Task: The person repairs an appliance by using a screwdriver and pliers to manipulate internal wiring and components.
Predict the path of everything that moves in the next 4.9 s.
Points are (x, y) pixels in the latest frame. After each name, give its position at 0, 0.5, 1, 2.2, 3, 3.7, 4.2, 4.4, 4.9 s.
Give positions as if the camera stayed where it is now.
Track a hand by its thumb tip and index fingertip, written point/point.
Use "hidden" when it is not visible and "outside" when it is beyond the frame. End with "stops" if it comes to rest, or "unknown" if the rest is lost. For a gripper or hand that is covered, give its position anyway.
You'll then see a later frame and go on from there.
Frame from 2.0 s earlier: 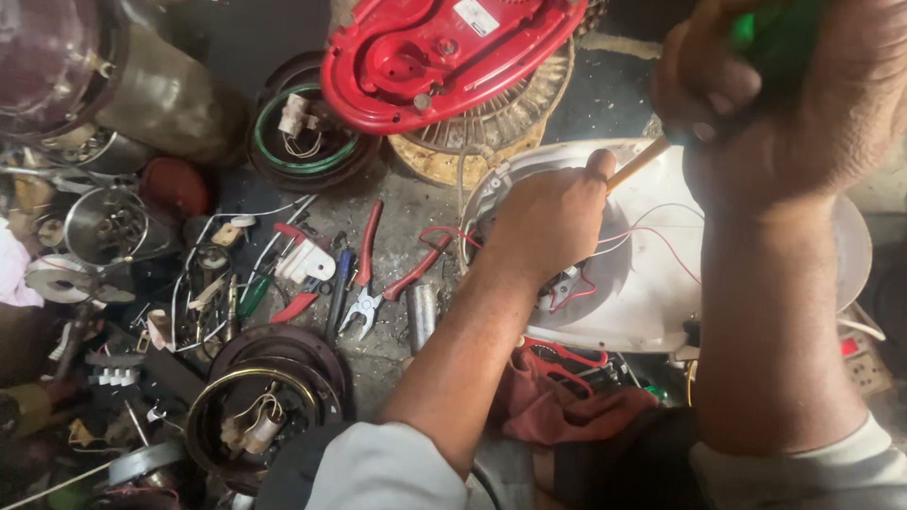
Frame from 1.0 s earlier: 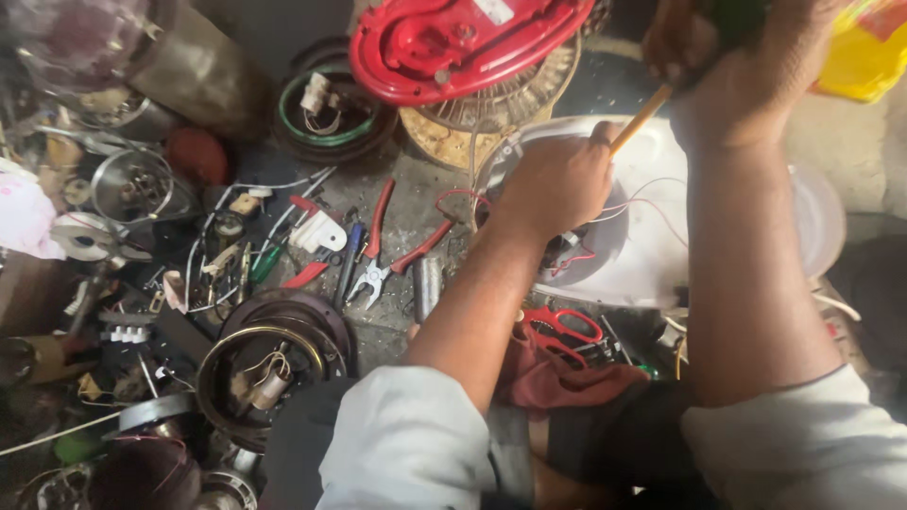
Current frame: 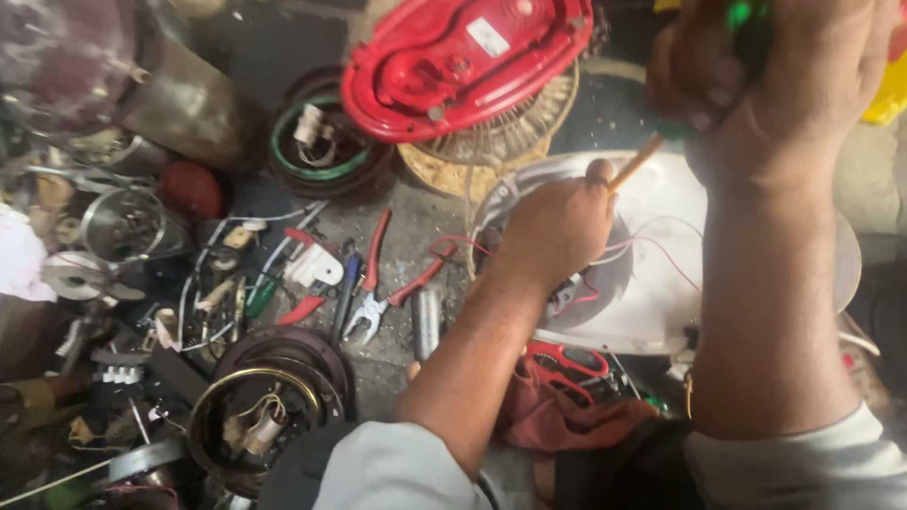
long green-handled screwdriver: (670, 127) (664, 139) (680, 132) (787, 258) (715, 248) (686, 253) (675, 246) (704, 240) (683, 216)
left hand: (609, 199)/(597, 185) (606, 199)/(592, 187) (610, 197)/(602, 178) (662, 274)/(662, 268) (620, 271)/(628, 267) (618, 298)/(631, 273) (640, 282)/(616, 274) (648, 283)/(620, 273) (650, 280)/(614, 276)
right hand: outside/(714, 61) (809, 33)/(740, 131) (803, 56)/(738, 141) (861, 163)/(817, 229) (824, 188)/(807, 236) (853, 167)/(802, 204) (837, 174)/(762, 205) (858, 196)/(771, 209) (864, 112)/(751, 161)

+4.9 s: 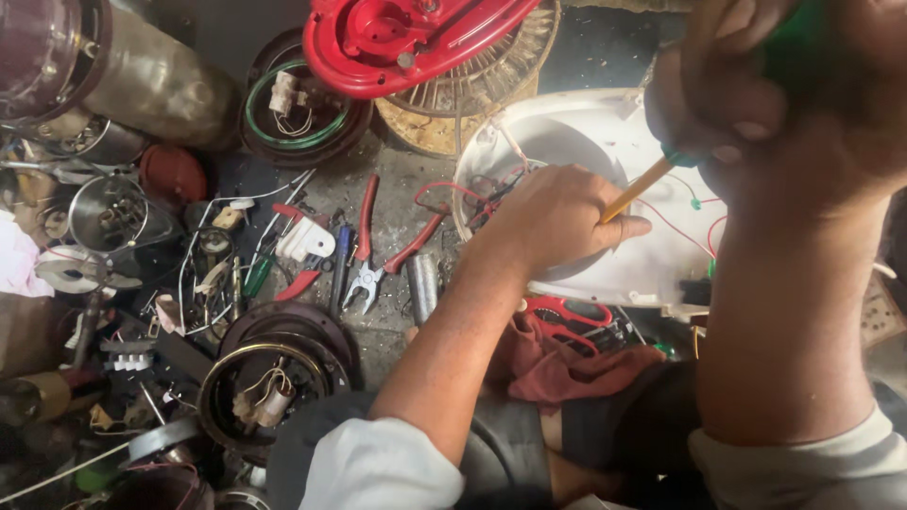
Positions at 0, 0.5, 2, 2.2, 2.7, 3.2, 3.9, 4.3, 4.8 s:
long green-handled screwdriver: (677, 156) (687, 147) (656, 169) (666, 153) (652, 151) (657, 139) (640, 160) (659, 149) (795, 89)
left hand: (647, 230)/(609, 229) (642, 234)/(607, 229) (630, 233)/(611, 231) (626, 235)/(610, 227) (626, 232)/(609, 229) (631, 230)/(608, 222) (627, 216)/(611, 216) (629, 215)/(615, 217) (540, 165)/(572, 113)
right hand: (885, 11)/(752, 85) (887, 5)/(739, 51) (786, 0)/(700, 38) (837, 20)/(735, 39) (798, 39)/(731, 108) outside/(719, 62) (754, 37)/(706, 120) (780, 14)/(716, 92) outside

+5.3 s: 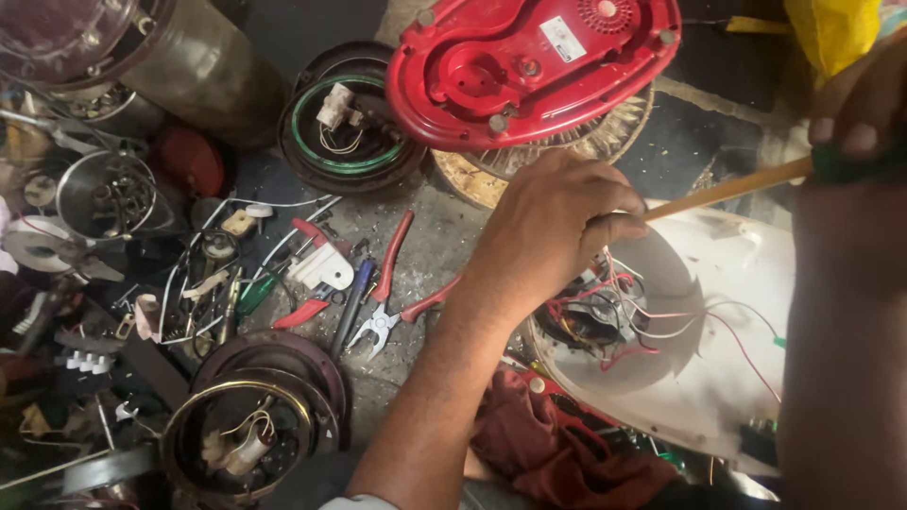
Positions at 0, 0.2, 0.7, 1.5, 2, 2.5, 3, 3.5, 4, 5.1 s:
long green-handled screwdriver: (794, 170) (777, 175) (770, 180) (735, 164) (749, 171) (717, 156) (731, 170) (679, 185) (699, 202) (714, 148)
left hand: (642, 231)/(639, 213) (641, 230)/(635, 214) (642, 234)/(632, 215) (679, 313)/(672, 300) (668, 321)/(654, 291) (680, 340)/(652, 300) (650, 311)/(646, 305) (656, 317)/(647, 312) (651, 303)/(644, 305) (672, 309)/(658, 298)
right hand: outside/(841, 34) outside/(830, 32) (891, 42)/(826, 46) (862, 121)/outside outside/(827, 33) outside/(859, 42) outside outside/(823, 191) outside outside/(831, 101)

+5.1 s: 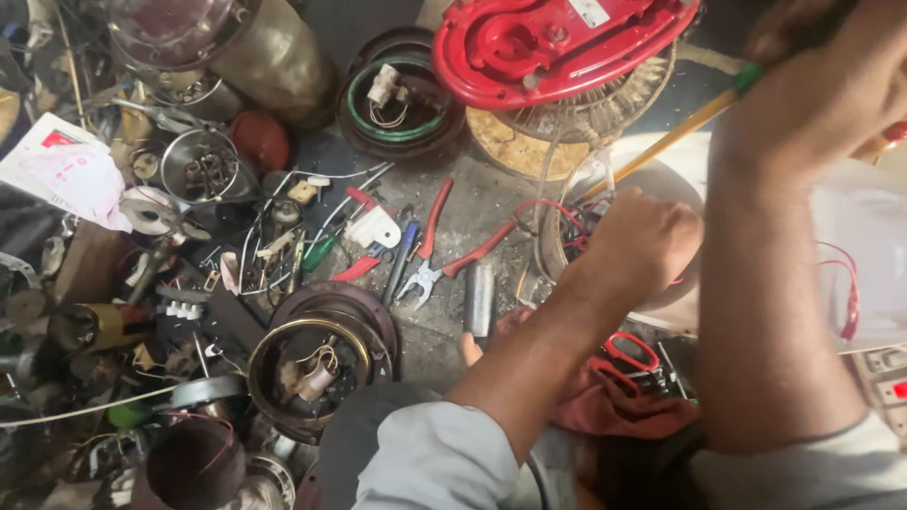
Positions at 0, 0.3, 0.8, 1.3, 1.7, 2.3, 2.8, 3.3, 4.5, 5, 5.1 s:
long green-handled screwdriver: (723, 102) (716, 99) (692, 100) (720, 93) (697, 216) (656, 430) stops
white oval appliance housing: (701, 241) (701, 241) (701, 241) (701, 241) (701, 241) (701, 241) (701, 241) (746, 226) (756, 227) (744, 235) (751, 235)
small yellow-handled screwdriver: hidden hidden hidden hidden hidden hidden hidden (565, 307) (688, 186) (697, 124) (693, 96)
left hand: (691, 260)/(678, 251) (687, 251)/(679, 246) (702, 254)/(683, 249) (690, 248)/(686, 233) (529, 169)/(528, 159) (540, 156)/(547, 138) (593, 196)/(604, 174) (587, 210)/(609, 200) (556, 141)/(575, 120) (575, 153)/(580, 133) (591, 160)/(597, 141)
right hand: outside/(820, 46) outside/(793, 47) (811, 14)/(761, 64) outside (906, 472)/(833, 386) (562, 317)/(564, 306) (538, 337)/(558, 286) (566, 324)/(578, 295) (679, 192)/(668, 160) (703, 126)/(710, 110) (709, 112)/(706, 96)

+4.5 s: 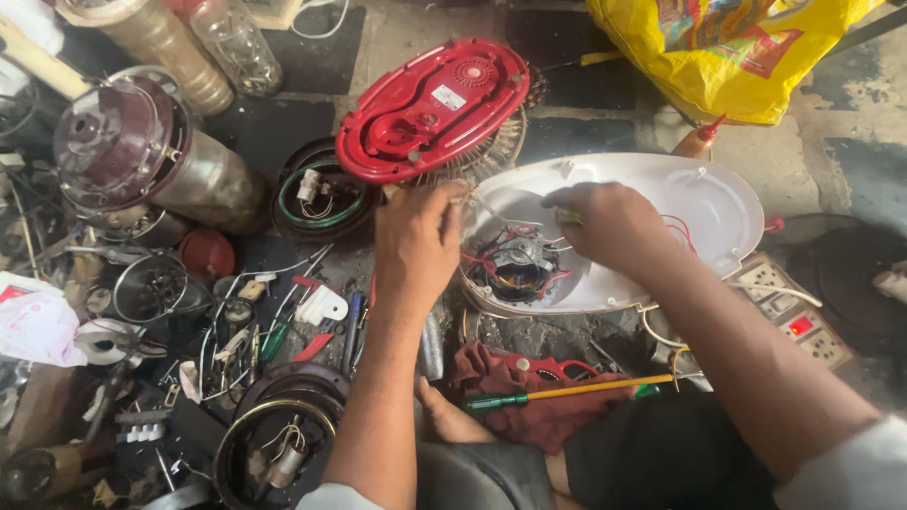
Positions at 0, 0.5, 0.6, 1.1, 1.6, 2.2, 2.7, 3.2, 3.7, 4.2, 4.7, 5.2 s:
white oval appliance housing: (612, 234) (603, 241) (609, 240) (609, 240) (606, 231) (605, 234) (604, 236) (594, 235) (590, 243) (599, 242) (593, 221) (603, 236)
small yellow-handled screwdriver: (567, 217) (552, 172) (535, 155) (556, 149) (584, 156) (587, 169) (552, 135) (518, 158) (531, 149) (534, 154) (532, 166) (568, 205)
electric motor with wires: (519, 265) (519, 265) (519, 265) (519, 265) (519, 265) (516, 260) (527, 265) (545, 282) (536, 285) (533, 276) (521, 273) (521, 273)
left hand: (450, 206)/(458, 188) (461, 210)/(461, 196) (474, 213)/(474, 199) (594, 296)/(568, 268) (589, 317)/(580, 280) (599, 307)/(553, 259) (624, 326)/(598, 263) (584, 244)/(617, 217) (596, 206)/(572, 222) (520, 274)/(522, 241) (625, 258)/(625, 253) (492, 215)/(485, 196)
right hand: (562, 222)/(547, 201) (555, 173)/(557, 161) (549, 163)/(543, 153) (553, 151)/(559, 135) (573, 168)/(585, 146) (566, 182)/(573, 163) (556, 134)/(560, 130) (534, 162)/(523, 146) (549, 159)/(536, 144) (579, 157)/(543, 143) (557, 162)/(516, 143) (516, 169)/(507, 159)

